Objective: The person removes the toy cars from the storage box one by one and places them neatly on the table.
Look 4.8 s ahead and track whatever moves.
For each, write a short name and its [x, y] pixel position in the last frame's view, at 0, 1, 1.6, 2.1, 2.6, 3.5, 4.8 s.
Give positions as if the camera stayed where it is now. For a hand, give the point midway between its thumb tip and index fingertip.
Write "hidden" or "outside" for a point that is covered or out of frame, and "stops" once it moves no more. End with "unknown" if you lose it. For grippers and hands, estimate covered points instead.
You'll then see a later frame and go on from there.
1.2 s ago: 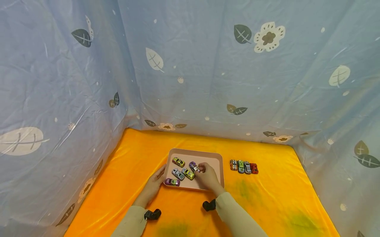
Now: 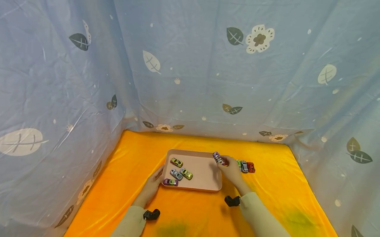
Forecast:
purple and white toy car: [218, 158] [253, 163] [260, 166] [259, 167] stops
right hand: [219, 161] [255, 166] [263, 169] [262, 170] [262, 171] [242, 158] [209, 162]

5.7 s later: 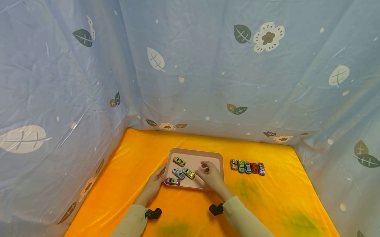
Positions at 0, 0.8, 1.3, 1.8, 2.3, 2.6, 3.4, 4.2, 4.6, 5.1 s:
lime-yellow and silver toy car: [189, 173] [188, 173] [188, 174] [195, 170] [212, 163] [224, 163] [236, 173] stops
right hand: [199, 168] [191, 174] [189, 178] [195, 174] [212, 166] [223, 166] [238, 177] stops

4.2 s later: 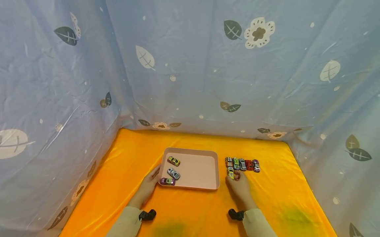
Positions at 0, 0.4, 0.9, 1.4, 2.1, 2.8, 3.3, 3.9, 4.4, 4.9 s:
right hand: [232, 175] [232, 175] [231, 175] [233, 169] [215, 161] [191, 165] [182, 165] [177, 162] stops

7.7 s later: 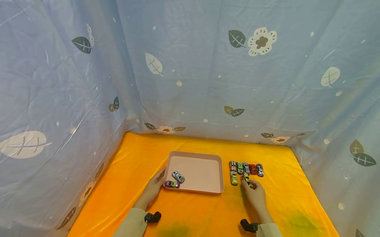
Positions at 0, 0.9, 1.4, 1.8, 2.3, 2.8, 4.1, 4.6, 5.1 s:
right hand: [249, 182] [245, 182] [244, 182] [244, 182] [247, 180] [236, 175] [204, 173] [193, 175] [184, 172]

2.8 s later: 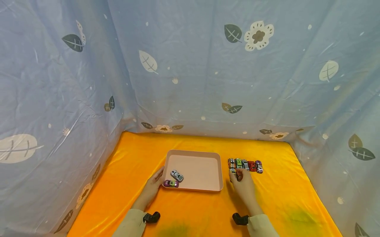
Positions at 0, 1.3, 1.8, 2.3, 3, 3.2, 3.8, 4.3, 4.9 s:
light blue and white toy car: [177, 176] [177, 176] [177, 176] [177, 176] [177, 175] [177, 175] [179, 175] [192, 169] [221, 167]
right hand: [235, 172] [203, 172] [192, 174] [183, 171] [179, 175] [179, 175] [180, 177] [192, 172] [221, 169]

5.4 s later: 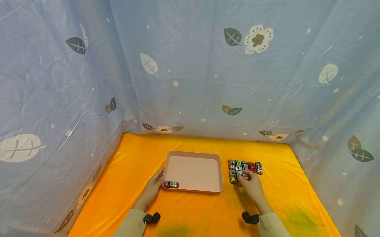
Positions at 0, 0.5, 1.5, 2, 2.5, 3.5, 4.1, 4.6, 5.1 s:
light blue and white toy car: [242, 173] [248, 175] [248, 179] stops
right hand: [241, 174] [250, 177] [251, 182] [248, 175] [231, 171] [202, 174] [182, 179] [177, 180] [176, 183]

